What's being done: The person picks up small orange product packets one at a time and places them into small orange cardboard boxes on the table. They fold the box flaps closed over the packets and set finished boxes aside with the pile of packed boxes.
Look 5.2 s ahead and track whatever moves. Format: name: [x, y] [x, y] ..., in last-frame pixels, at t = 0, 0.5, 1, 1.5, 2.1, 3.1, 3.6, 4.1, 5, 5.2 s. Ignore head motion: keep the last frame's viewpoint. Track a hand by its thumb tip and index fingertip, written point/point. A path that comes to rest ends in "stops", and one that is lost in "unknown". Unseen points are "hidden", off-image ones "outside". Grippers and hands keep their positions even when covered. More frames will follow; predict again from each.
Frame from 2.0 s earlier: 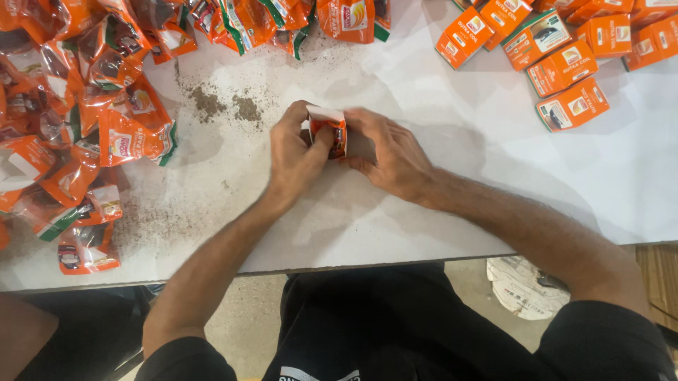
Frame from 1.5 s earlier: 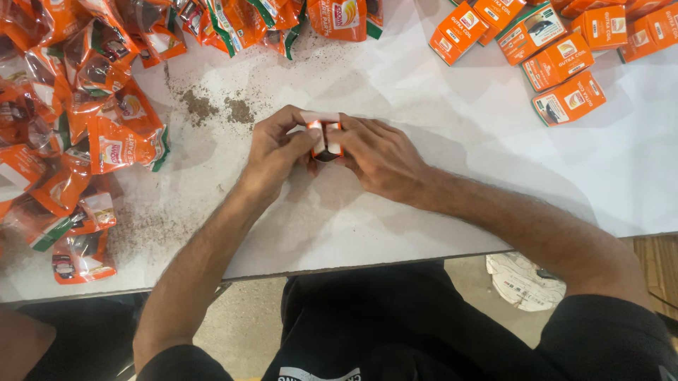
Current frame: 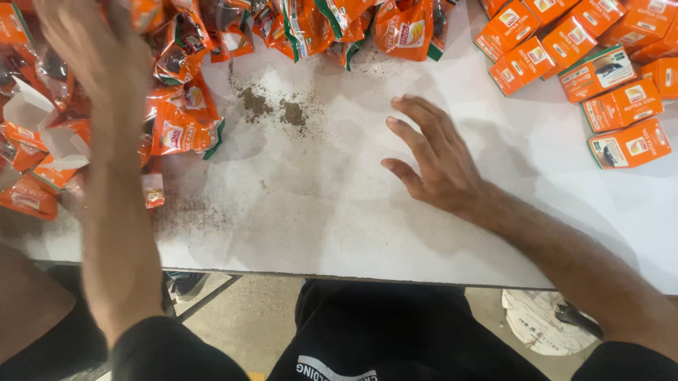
small orange cardboard box: [145, 13] [367, 153] [375, 164] [362, 157] [363, 156] [371, 164] [476, 49] stops
orange plastic product packet: [186, 131] [180, 113] [365, 157] [362, 160] [361, 158] hidden hidden hidden hidden hidden
orange plastic product packet: hidden hidden hidden hidden hidden hidden hidden hidden [358, 86] [363, 189]
left hand: [141, 20]/[134, 10] [201, 159]/[227, 120] [343, 184]/[348, 172] [359, 151]/[352, 137] [350, 152]/[360, 148] [362, 177]/[355, 168] unknown
right hand: [383, 164]/[397, 114] [382, 176]/[384, 130] [378, 183]/[376, 141] [376, 184]/[377, 134] [380, 179]/[367, 148] [384, 180]/[381, 146] [399, 128]/[424, 76] [377, 160]/[384, 117] [388, 183]/[399, 140] [385, 183]/[390, 148]

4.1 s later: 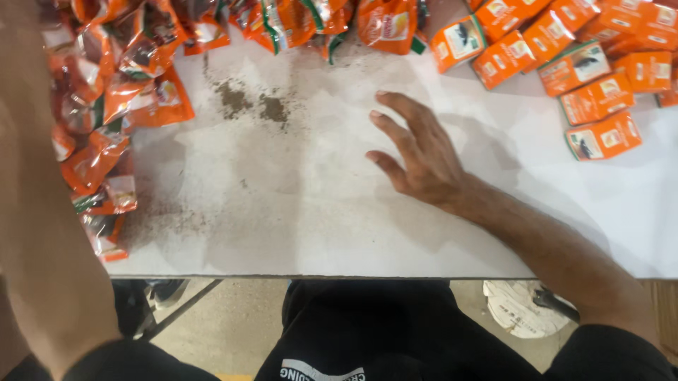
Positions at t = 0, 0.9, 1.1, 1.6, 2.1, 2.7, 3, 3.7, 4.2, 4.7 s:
small orange cardboard box: hidden [375, 147] [370, 153] [363, 141] [357, 145] [363, 150] [361, 151] [431, 63] stops
small orange cardboard box: hidden hidden hidden hidden hidden [231, 83] [231, 83] [238, 60] [360, 145] [364, 159]
orange plastic product packet: hidden [344, 79] [353, 186] [370, 154] [354, 147] hidden hidden hidden hidden hidden
orange plastic product packet: hidden hidden [272, 141] [272, 141] [272, 141] [272, 141] [272, 141] [272, 141] [271, 124] [367, 161]
left hand: [103, 47]/[88, 35] [355, 80]/[358, 61] [361, 171]/[357, 182] [363, 146]/[363, 128] [350, 136]/[351, 128] [355, 163]/[361, 138] [361, 168]/[360, 154] [278, 87]/[239, 46] [284, 153]/[288, 113] [355, 174]/[352, 150]
right hand: [365, 156]/[373, 112] [376, 180]/[386, 135] [372, 179]/[377, 144] [375, 178]/[373, 135] [369, 175]/[367, 139] [372, 173]/[378, 153] [373, 170]/[383, 147] [371, 156]/[396, 93] [366, 170]/[374, 126] [369, 180]/[370, 136]

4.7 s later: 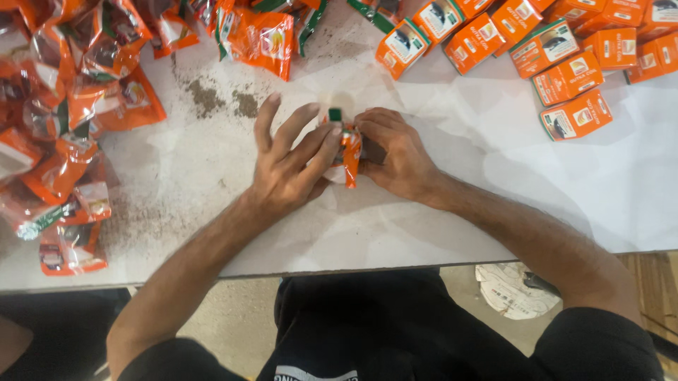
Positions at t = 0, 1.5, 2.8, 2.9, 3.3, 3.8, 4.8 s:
small orange cardboard box: [343, 148] [340, 146] [439, 30] [442, 42] stops
small orange cardboard box: hidden hidden hidden hidden [367, 97] [343, 135] [331, 133]
orange plastic product packet: [258, 39] [258, 39] [258, 39] [258, 39] [258, 39] [287, 109] [330, 129]
right hand: [351, 169]/[348, 125] [353, 161]/[358, 133] [364, 76]/[380, 16] [343, 109]/[357, 48] [360, 127]/[368, 80] [348, 164]/[349, 120] [338, 162]/[354, 120]

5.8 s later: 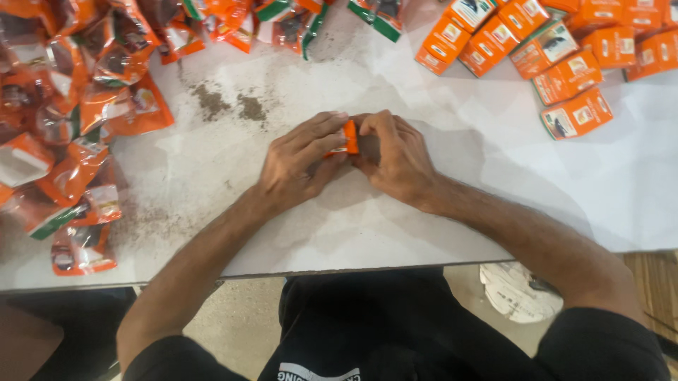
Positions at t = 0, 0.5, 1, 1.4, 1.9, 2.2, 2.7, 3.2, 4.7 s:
small orange cardboard box: [343, 139] [348, 121] [408, 29] stops
small orange cardboard box: hidden hidden hidden [358, 108] [351, 126] [345, 132] [339, 131] [339, 127] [345, 136]
orange plastic product packet: [292, 25] [292, 25] [292, 25] [293, 16] [309, 121] [346, 134] [342, 132] [339, 134] hidden
left hand: [335, 152]/[331, 130] [314, 156]/[314, 113] unknown
right hand: [354, 159]/[369, 131] [360, 133]/[373, 88] [341, 146]/[352, 81] [360, 136]/[373, 91] [355, 157]/[359, 114] [355, 159]/[355, 114] [346, 159]/[364, 110] [347, 156]/[350, 133] [357, 157]/[355, 106]

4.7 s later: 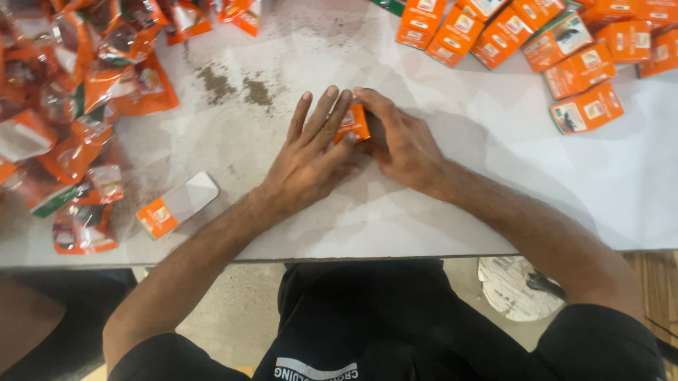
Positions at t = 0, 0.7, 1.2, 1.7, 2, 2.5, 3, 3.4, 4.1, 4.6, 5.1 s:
small orange cardboard box: [352, 124] [482, 17] stops
small orange cardboard box: [175, 207] [337, 142] [340, 138] [346, 131] [340, 133] [333, 126] [341, 137] [341, 134] [376, 65] [412, 47] [412, 47]
small orange cardboard box: [23, 138] [23, 138] [23, 138] [23, 138] [23, 138] [23, 138] [23, 138] [23, 138] [23, 138] [336, 155] [338, 127]
orange plastic product packet: [146, 89] [146, 89] [168, 79] [337, 140] [340, 136] [330, 127] hidden hidden hidden hidden hidden
orange plastic product packet: hidden hidden [185, 19] [185, 19] [185, 19] [185, 19] [185, 19] [185, 19] [185, 19] [185, 19] [213, 42]
left hand: [348, 175]/[338, 151] [316, 186]/[304, 125] [186, 98]/[189, 76] [329, 150]/[338, 149] [333, 140]/[325, 121] [333, 133]/[338, 119] [326, 144]/[333, 122] [335, 151]/[330, 144] [210, 139]/[192, 112] [283, 161]/[284, 138] [232, 77]/[221, 37]
right hand: [363, 146]/[363, 93] [338, 185]/[341, 106] [342, 164]/[336, 110] [351, 164]/[354, 121] [349, 164]/[351, 116] [350, 160]/[340, 124] [348, 159]/[352, 133] [353, 154]/[362, 124] [372, 103]/[385, 54] [338, 163]/[328, 104] [345, 155]/[340, 105]

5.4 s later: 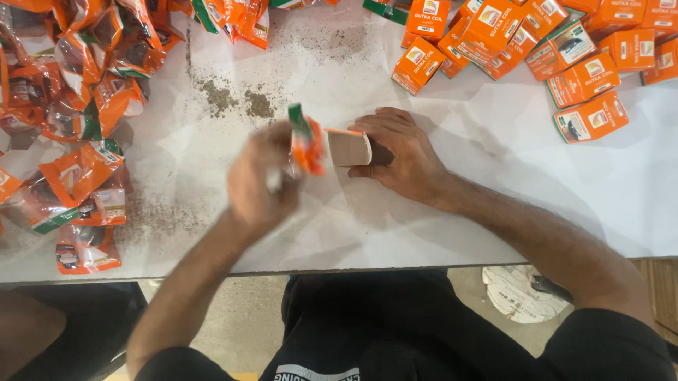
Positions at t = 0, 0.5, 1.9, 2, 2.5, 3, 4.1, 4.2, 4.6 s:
small orange cardboard box: [349, 147] [347, 146] [352, 149] [352, 150] [386, 39] stops
small orange cardboard box: hidden [157, 169] [157, 169] [157, 169] [192, 159] [330, 152] [334, 142] [335, 141] [341, 142]
orange plastic product packet: [305, 142] [354, 151] hidden hidden hidden hidden hidden hidden hidden
orange plastic product packet: hidden hidden [199, 52] [199, 52] [199, 52] [202, 51] [334, 140] [330, 142] [341, 146]
left hand: [300, 145]/[285, 140] [342, 146]/[341, 132] [348, 180]/[339, 163] [341, 188]/[335, 168] [222, 151]/[177, 130] [233, 83]/[221, 49] [335, 136]/[333, 124] [335, 137]/[336, 124] [330, 139]/[334, 131]
right hand: [353, 175]/[352, 129] [356, 176]/[355, 125] [363, 169]/[368, 137] [360, 171]/[359, 130] [356, 145]/[357, 87] [344, 177]/[341, 129] [350, 172]/[353, 128] [354, 169]/[347, 134] [356, 165]/[351, 140]

